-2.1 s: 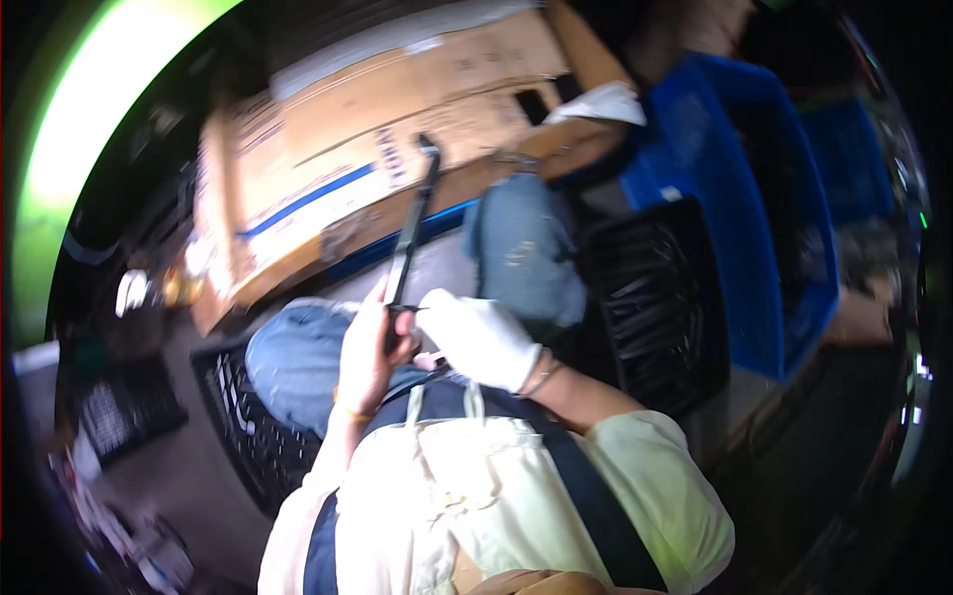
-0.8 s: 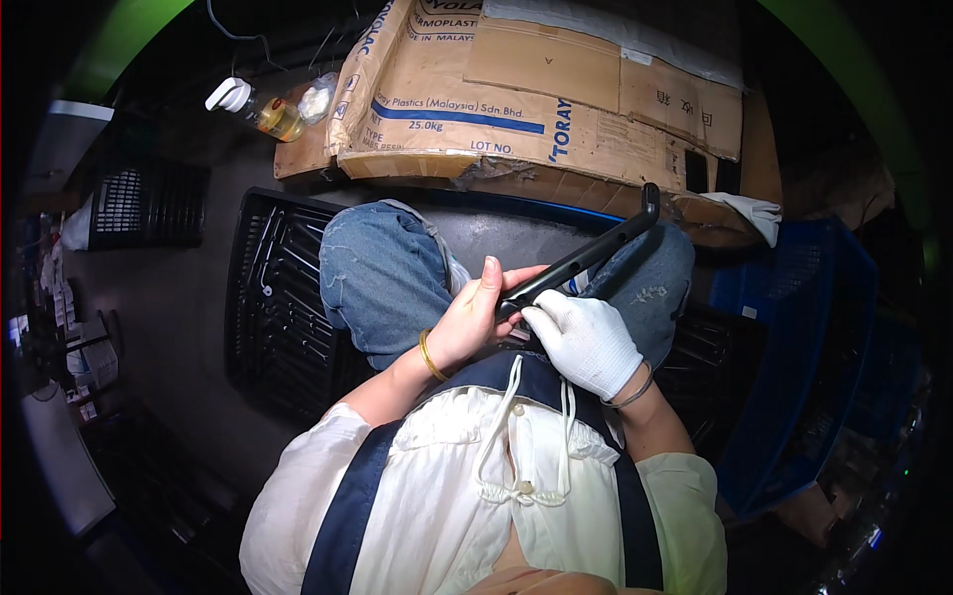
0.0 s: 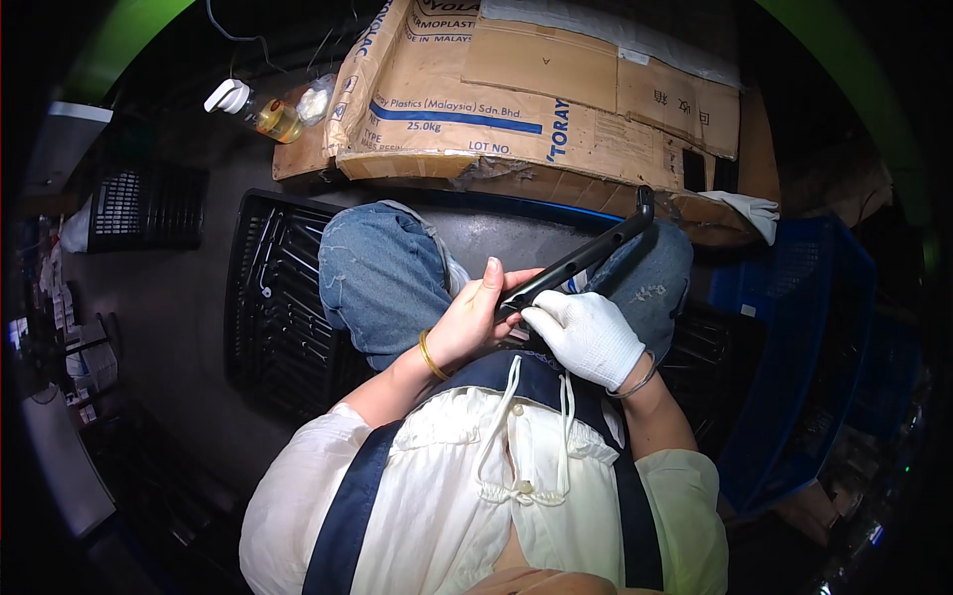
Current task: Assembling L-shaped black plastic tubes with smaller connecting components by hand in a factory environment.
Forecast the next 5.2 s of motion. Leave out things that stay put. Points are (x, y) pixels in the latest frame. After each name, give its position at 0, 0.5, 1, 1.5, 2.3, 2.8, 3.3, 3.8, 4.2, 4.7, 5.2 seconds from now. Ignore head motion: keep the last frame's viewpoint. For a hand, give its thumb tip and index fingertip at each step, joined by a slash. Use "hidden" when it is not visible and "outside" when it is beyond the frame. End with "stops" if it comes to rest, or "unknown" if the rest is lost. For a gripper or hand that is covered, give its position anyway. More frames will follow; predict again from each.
L-shaped black plastic tube: (579, 259) (560, 226) (548, 234) (528, 213) (527, 215) (523, 217) (528, 235) (496, 278) (498, 275) (503, 279) (508, 245)
small dark trimming knife: (523, 305) (550, 283) (572, 257) (532, 283) (525, 282) (522, 281) (621, 223) (531, 250) (520, 279) (526, 282) (545, 256)
left hand: (496, 251)/(544, 272) (496, 251)/(537, 241) (526, 288)/(537, 263) (509, 268)/(514, 237) (512, 275)/(512, 245) (509, 274)/(508, 248) (504, 277)/(520, 269) (504, 277)/(517, 262) (506, 274)/(516, 270) (514, 279)/(518, 274) (502, 245)/(505, 227)
right hand: (531, 311)/(533, 314) (521, 288)/(541, 278) (559, 221)/(534, 221) (533, 284)/(536, 285) (525, 288)/(532, 297) (521, 290)/(530, 297) (597, 225)/(615, 202) (532, 263)/(525, 266) (528, 289)/(529, 283) (532, 293)/(534, 292) (505, 258)/(521, 229)

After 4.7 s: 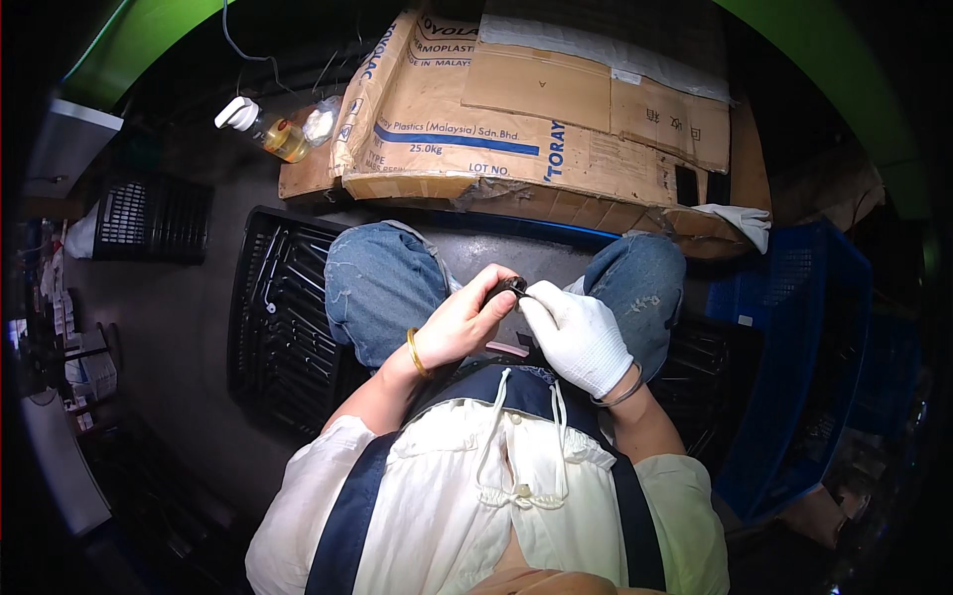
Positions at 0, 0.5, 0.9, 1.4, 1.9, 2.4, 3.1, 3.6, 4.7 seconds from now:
L-shaped black plastic tube: (502, 293) (506, 259) (484, 288) (472, 284) (456, 289) (483, 303) (448, 291) (435, 284) (449, 293)
small dark trimming knife: (524, 295) (540, 267) (518, 285) (490, 305) (532, 275) (516, 267) (525, 333) (521, 337) hidden
left hand: (513, 293)/(517, 289) (501, 259)/(503, 243) (474, 294)/(487, 295) (481, 306)/(480, 298) (433, 276)/(463, 295) (467, 284)/(485, 290) (381, 211)/(407, 231) (365, 198)/(387, 191) (397, 236)/(428, 224)
right hand: (530, 305)/(532, 304) (504, 271)/(518, 244) (510, 305)/(507, 301) (494, 315)/(492, 309) (512, 278)/(505, 273) (480, 282)/(483, 284) (497, 348)/(498, 325) (495, 347)/(480, 340) (507, 366)/(485, 345)

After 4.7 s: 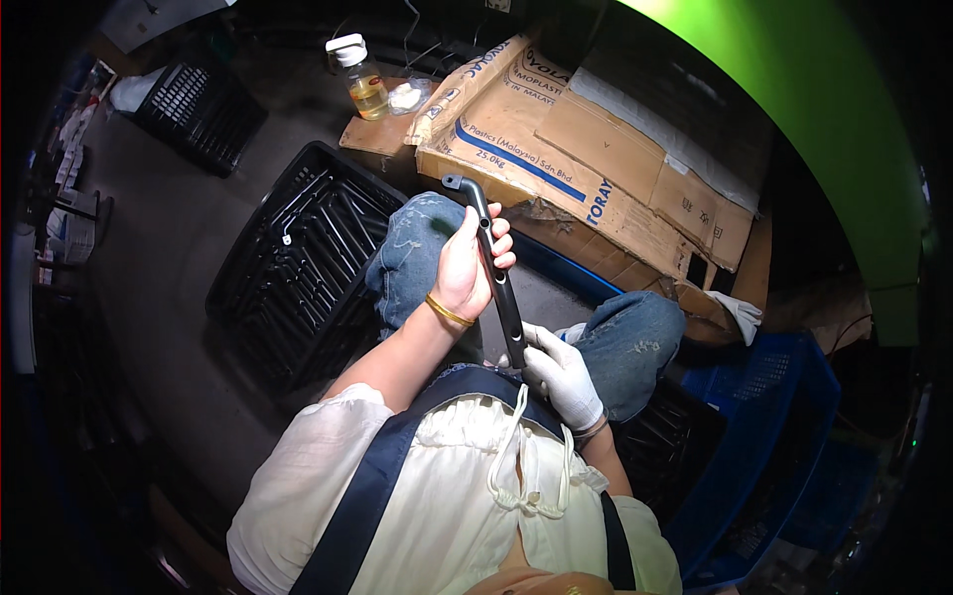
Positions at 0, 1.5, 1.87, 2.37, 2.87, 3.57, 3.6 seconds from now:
L-shaped black plastic tube: (496, 271) (323, 257) (320, 260) hidden hidden hidden hidden
small dark trimming knife: hidden hidden (624, 303) (736, 257) (678, 270) (660, 273) (660, 273)
left hand: (468, 206)/(498, 208) (329, 261)/(328, 263) (341, 254)/(339, 262) (425, 272)/(406, 238) (468, 267)/(481, 233) (459, 250)/(470, 252) (459, 250)/(470, 254)
right hand: (526, 350)/(508, 328) (548, 314)/(545, 313) (622, 303)/(619, 294) (747, 245)/(743, 239) (689, 248)/(693, 253) (569, 234)/(563, 248) (569, 234)/(562, 246)

